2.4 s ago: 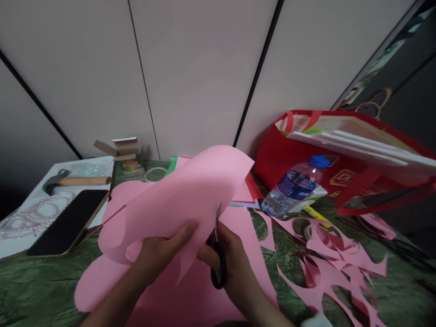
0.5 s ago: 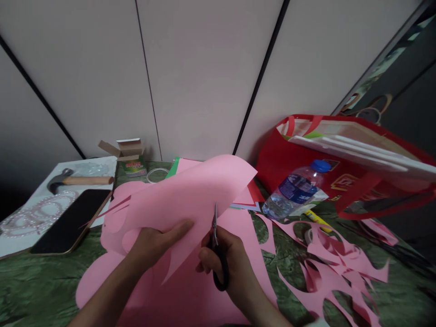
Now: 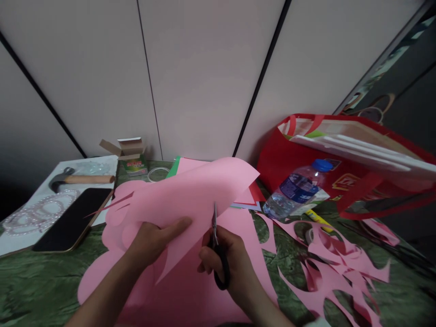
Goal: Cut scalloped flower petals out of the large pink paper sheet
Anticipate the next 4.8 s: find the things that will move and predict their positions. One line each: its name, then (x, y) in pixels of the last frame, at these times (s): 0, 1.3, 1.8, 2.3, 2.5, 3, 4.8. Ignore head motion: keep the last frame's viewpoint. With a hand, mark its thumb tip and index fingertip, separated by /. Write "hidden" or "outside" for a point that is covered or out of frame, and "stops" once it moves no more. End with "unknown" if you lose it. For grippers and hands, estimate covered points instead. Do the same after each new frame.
black-handled scissors: (217, 247) (219, 237) (219, 240) (224, 236) (223, 235) (214, 239) (215, 246)
large pink paper sheet with cutouts: (189, 203) (191, 214) (192, 214) (196, 210) (196, 208) (196, 208) hidden
right hand: (197, 250)/(207, 250) (202, 231)/(209, 238) (202, 232)/(209, 242) (207, 231)/(214, 237) (206, 230)/(215, 236) (197, 235)/(204, 242) (195, 245)/(199, 243)

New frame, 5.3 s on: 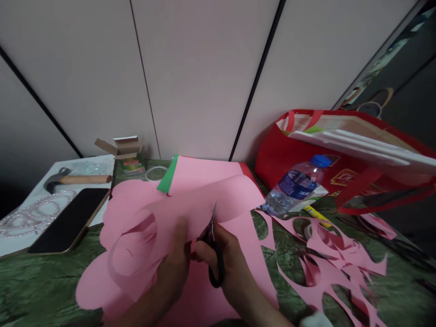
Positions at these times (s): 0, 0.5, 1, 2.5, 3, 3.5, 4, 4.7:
large pink paper sheet with cutouts: (187, 216) (187, 214) (187, 212) (188, 203) stops
left hand: (182, 221)/(193, 241) (183, 219)/(197, 255) (182, 216)/(196, 247) (183, 209)/(190, 232) (182, 212)/(184, 213) (185, 216)/(176, 213) (182, 218)/(171, 213) (185, 217)/(179, 215)
right hand: (193, 244)/(196, 243) (194, 242)/(201, 246) (192, 242)/(202, 246) (194, 237)/(202, 246) (194, 237)/(201, 246) (195, 241)/(202, 236) (196, 242)/(200, 236) (197, 241)/(202, 239)

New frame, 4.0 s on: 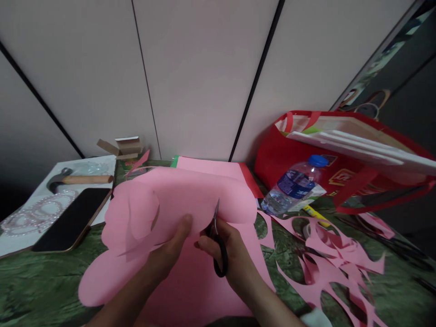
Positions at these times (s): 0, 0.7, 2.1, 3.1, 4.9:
left hand: (183, 217)/(172, 212) (186, 216)/(180, 214) (184, 213)/(184, 217) (196, 216)/(194, 225) (193, 216)/(184, 231)
right hand: (197, 239)/(201, 234) (198, 238)/(203, 237) (197, 236)/(206, 238) (196, 236)/(204, 241) (196, 237)/(206, 242)

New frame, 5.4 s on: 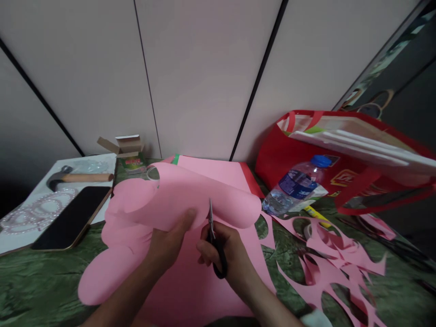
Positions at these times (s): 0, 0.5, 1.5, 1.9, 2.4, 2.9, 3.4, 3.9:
large pink paper sheet with cutouts: (197, 197) (198, 197) (199, 195) (200, 194) (204, 196) (206, 195) (206, 193) (206, 192)

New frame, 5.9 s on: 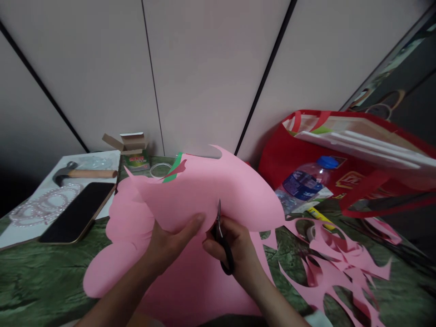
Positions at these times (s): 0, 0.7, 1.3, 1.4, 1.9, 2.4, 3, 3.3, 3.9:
left hand: (200, 211)/(192, 206) (198, 214)/(190, 212) (197, 213)/(190, 213) (197, 213)/(188, 217) (194, 208)/(189, 209) (202, 213)/(200, 215) (208, 219)/(208, 226) (208, 220)/(207, 224) (205, 217)/(202, 218)
right hand: (201, 247)/(210, 239) (200, 246)/(209, 240) (202, 244)/(210, 242) (201, 244)/(210, 244) (202, 245)/(210, 246) (195, 251)/(206, 251) (199, 251)/(208, 238) (199, 250)/(210, 239) (200, 251)/(211, 242)

